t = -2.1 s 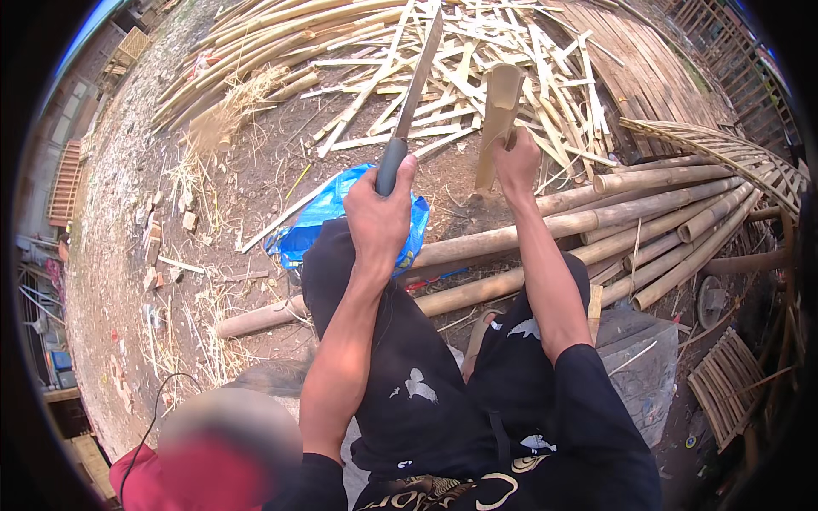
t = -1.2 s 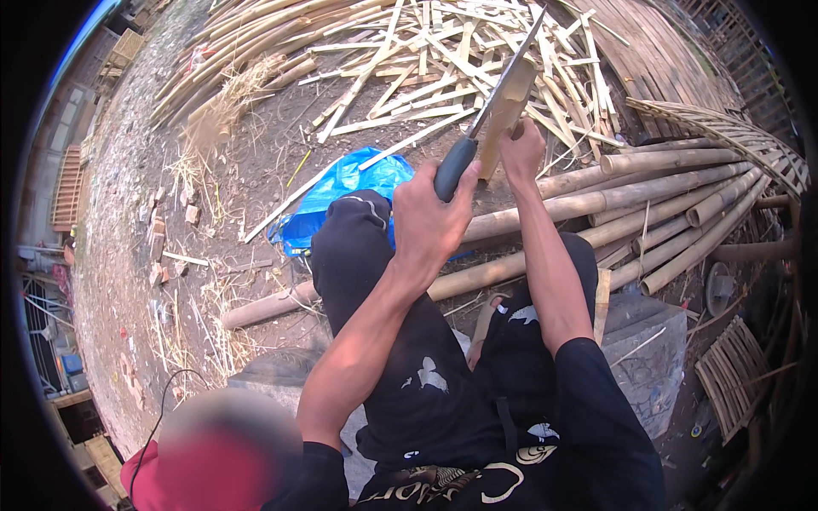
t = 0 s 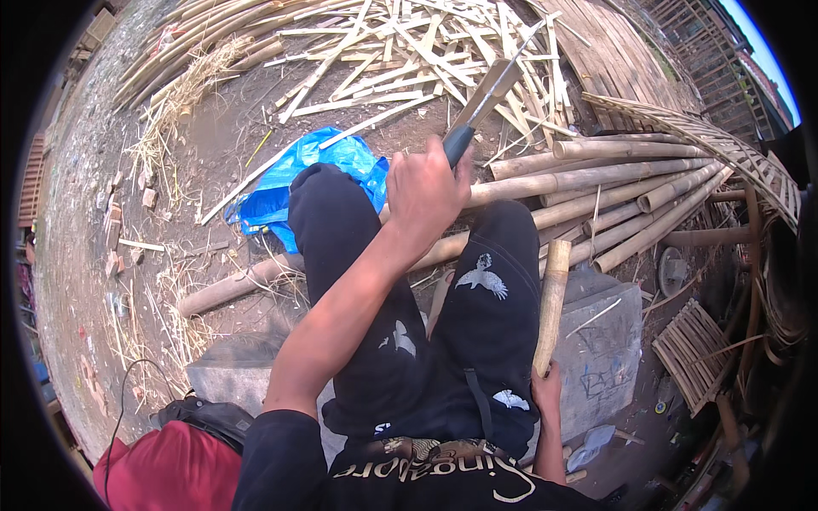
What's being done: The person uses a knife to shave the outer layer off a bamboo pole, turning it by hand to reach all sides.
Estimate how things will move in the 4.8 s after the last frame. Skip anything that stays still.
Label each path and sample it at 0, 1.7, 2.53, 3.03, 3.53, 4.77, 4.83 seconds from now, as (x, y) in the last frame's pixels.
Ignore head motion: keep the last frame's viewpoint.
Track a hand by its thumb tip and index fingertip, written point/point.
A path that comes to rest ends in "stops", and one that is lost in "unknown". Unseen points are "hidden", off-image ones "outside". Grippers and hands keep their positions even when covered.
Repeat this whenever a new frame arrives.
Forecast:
long knife with dark handle: (486, 96) (462, 110) (409, 69) (419, 65) (415, 64) (436, 101) (431, 98)
wide split bamboo slat: (484, 97) (465, 106) (449, 105) (455, 105) (452, 106) (466, 113) (463, 111)
short thick bamboo tube: (551, 307) hidden (532, 303) (563, 303) hidden (578, 151) (605, 162)
left hand: (466, 157)/(441, 163) (438, 161)/(409, 170) (369, 97)/(358, 89) (370, 83)/(365, 79) (361, 84)/(357, 79) (385, 115)/(385, 113) (383, 115)/(383, 112)

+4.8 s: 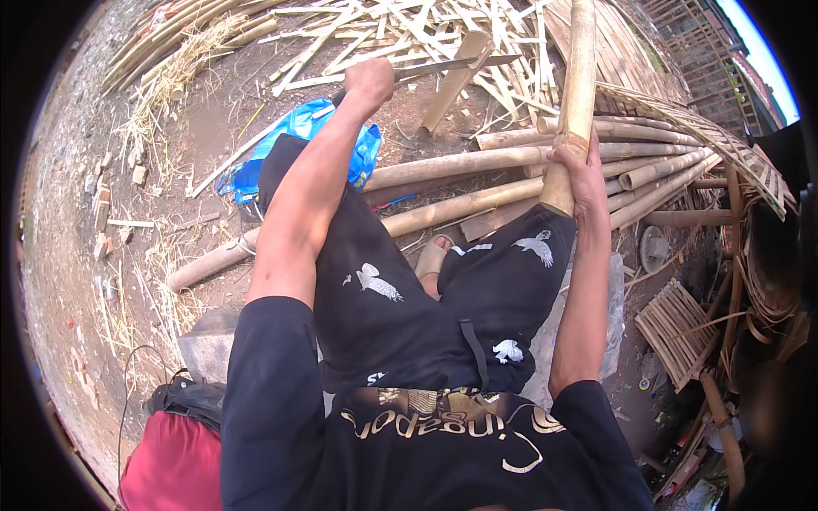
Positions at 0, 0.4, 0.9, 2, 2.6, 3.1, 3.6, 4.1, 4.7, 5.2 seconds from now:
long knife with dark handle: (426, 69) (429, 64) (433, 64) (411, 112) (406, 126) (410, 134) (403, 136) stops
wide split bamboo slat: (455, 82) (449, 78) (457, 81) (447, 79) (447, 74) (459, 73) (448, 75) (453, 80) (459, 70) (405, 63)
short thick bamboo tube: (576, 102) (717, 261) (724, 127) (548, 62) (541, 49) (497, 97) (483, 112) (521, 68) (531, 74) (463, 187)
narrow bamboo strip: hidden hidden hidden (447, 59) (437, 58) (446, 60) (434, 65) (439, 64) (422, 147) (422, 147)
left hand: (380, 83)/(380, 80) (381, 80)/(376, 75) (388, 78)/(383, 75) (386, 130)/(385, 132) (383, 140)/(384, 142) (391, 147)/(392, 149) (383, 149)/(383, 151) (384, 149)/(383, 152) (379, 151)/(380, 153) (391, 162)/(385, 166)
right hand: (558, 152)/(574, 125) (742, 284)/(736, 255) (746, 158)/(799, 218) (521, 119)/(559, 83) (520, 96)/(561, 64) (506, 150)/(522, 110) (501, 175)/(513, 129) (507, 135)/(542, 95) (529, 141)/(562, 100) (449, 229)/(473, 201)

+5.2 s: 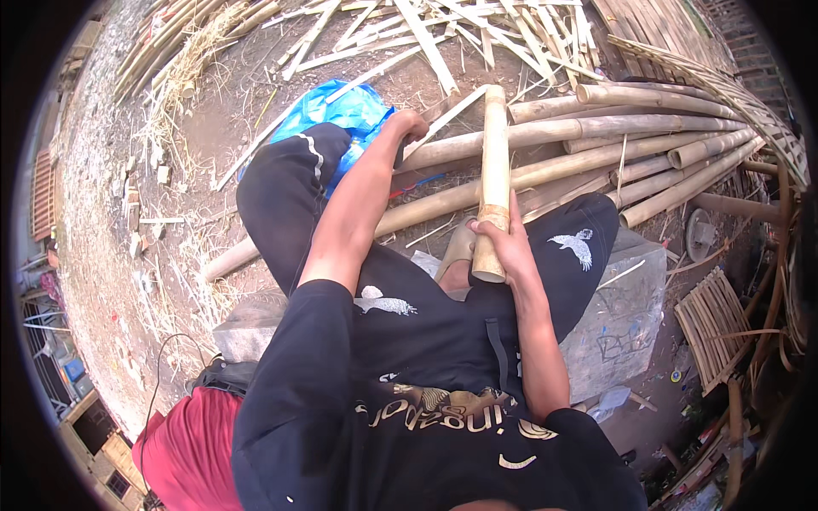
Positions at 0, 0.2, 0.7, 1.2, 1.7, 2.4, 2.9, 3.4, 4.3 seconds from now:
long knife with dark handle: (432, 114) (424, 136) (412, 138) (485, 55) (422, 43) (367, 77) (350, 56) outside outside
wide split bamboo slat: (423, 38) (423, 38) (423, 38) (423, 38) (423, 38) (423, 38) (459, 5) (455, 6) outside
short thick bamboo tube: (495, 179) (486, 183) (472, 192) (554, 106) (581, 153) (500, 204) stops
narrow bamboo strip: (444, 121) (444, 121) (450, 173) (526, 95) hidden hidden hidden hidden hidden
left hand: (422, 141)/(416, 146) (419, 148)/(410, 151) (396, 154)/(391, 152) (472, 77)/(458, 68) (387, 63)/(372, 61) (346, 90)/(345, 95) (331, 76)/(319, 74) (335, 2)/(315, 27) (398, 24)/(376, 38)
right hand: (478, 225)/(508, 189) (470, 216)/(494, 189) (464, 207)/(458, 202) (566, 133)/(545, 116) (539, 183)/(581, 174) (443, 35)/(460, 24) (448, 5)/outside (429, 34)/(449, 30) (416, 38)/(429, 35)

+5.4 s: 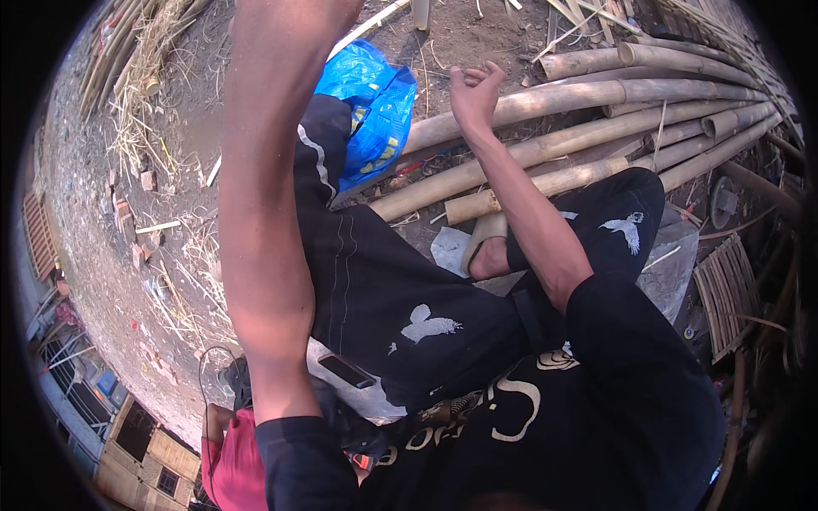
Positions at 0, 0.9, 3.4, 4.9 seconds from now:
wide split bamboo slat: (421, 13) outside outside outside
short thick bamboo tube: (539, 187) (557, 194) hidden hidden
left hand: outside (348, 5)/(328, 8) outside (317, 1)/outside
right hand: (464, 77)/(501, 74) (510, 178)/(511, 189) unknown

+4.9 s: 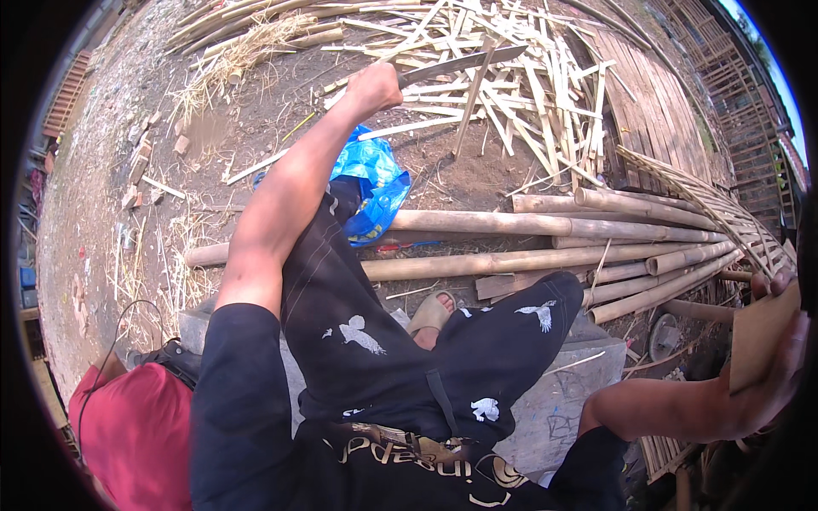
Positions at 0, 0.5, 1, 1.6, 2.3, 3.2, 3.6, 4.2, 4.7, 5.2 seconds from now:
long knife with dark handle: (441, 69) (441, 79) (453, 79) (466, 97) (436, 106) (386, 125) (395, 123) (426, 111) (426, 103) (422, 116)
wide split bamboo slat: (473, 97) (478, 104) (483, 106) (495, 107) (476, 104) (406, 67) (394, 98) (455, 67) (454, 85) (466, 101)
short thick bamboo tube: hidden (553, 120) (738, 126) (615, 157) (520, 140) (544, 118) (505, 149) (543, 134) (579, 196) (581, 169)
left hand: (390, 90)/(387, 84) (390, 89)/(385, 85) (399, 84)/(394, 80) (418, 108)/(414, 104) (397, 120)/(388, 117) (376, 135)/(361, 130) (360, 138)/(343, 136) (403, 112)/(390, 104) (392, 93)/(378, 89) (391, 121)/(379, 117)

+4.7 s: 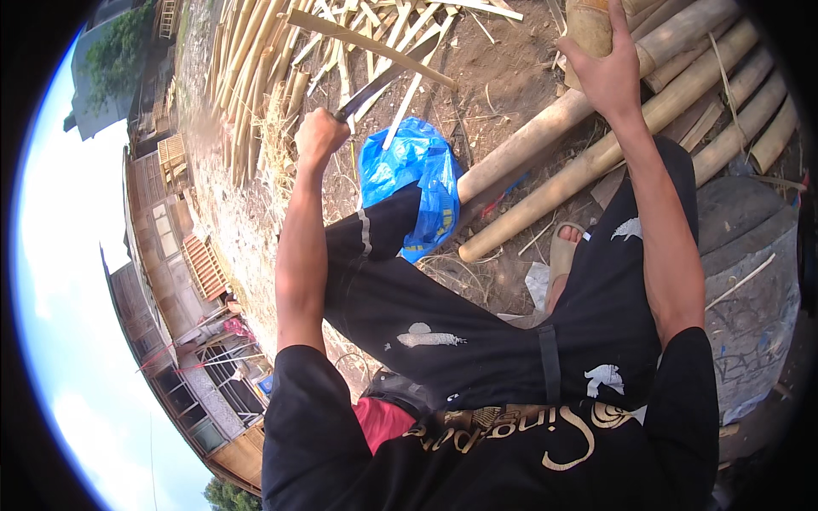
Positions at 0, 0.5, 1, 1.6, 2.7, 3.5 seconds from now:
long knife with dark handle: (374, 87) (392, 91) (403, 107) (424, 107) (433, 104) (442, 104)
wide split bamboo slat: (373, 47) (405, 37) (383, 42) (399, 25) (397, 16) (421, 37)
short thick bamboo tube: (588, 26) (522, 4) (431, 75) (465, 99) (348, 64) (467, 99)
left hand: (339, 121)/(331, 127) (374, 127)/(366, 131) (396, 141)/(393, 142) (415, 136)/(415, 137) (419, 129)/(421, 128) (431, 133)/(431, 136)
right hand: (566, 45)/outside (511, 60)/outside (471, 144)/(465, 78) (513, 171)/(497, 106) (406, 152)/(395, 38) (493, 170)/(505, 112)

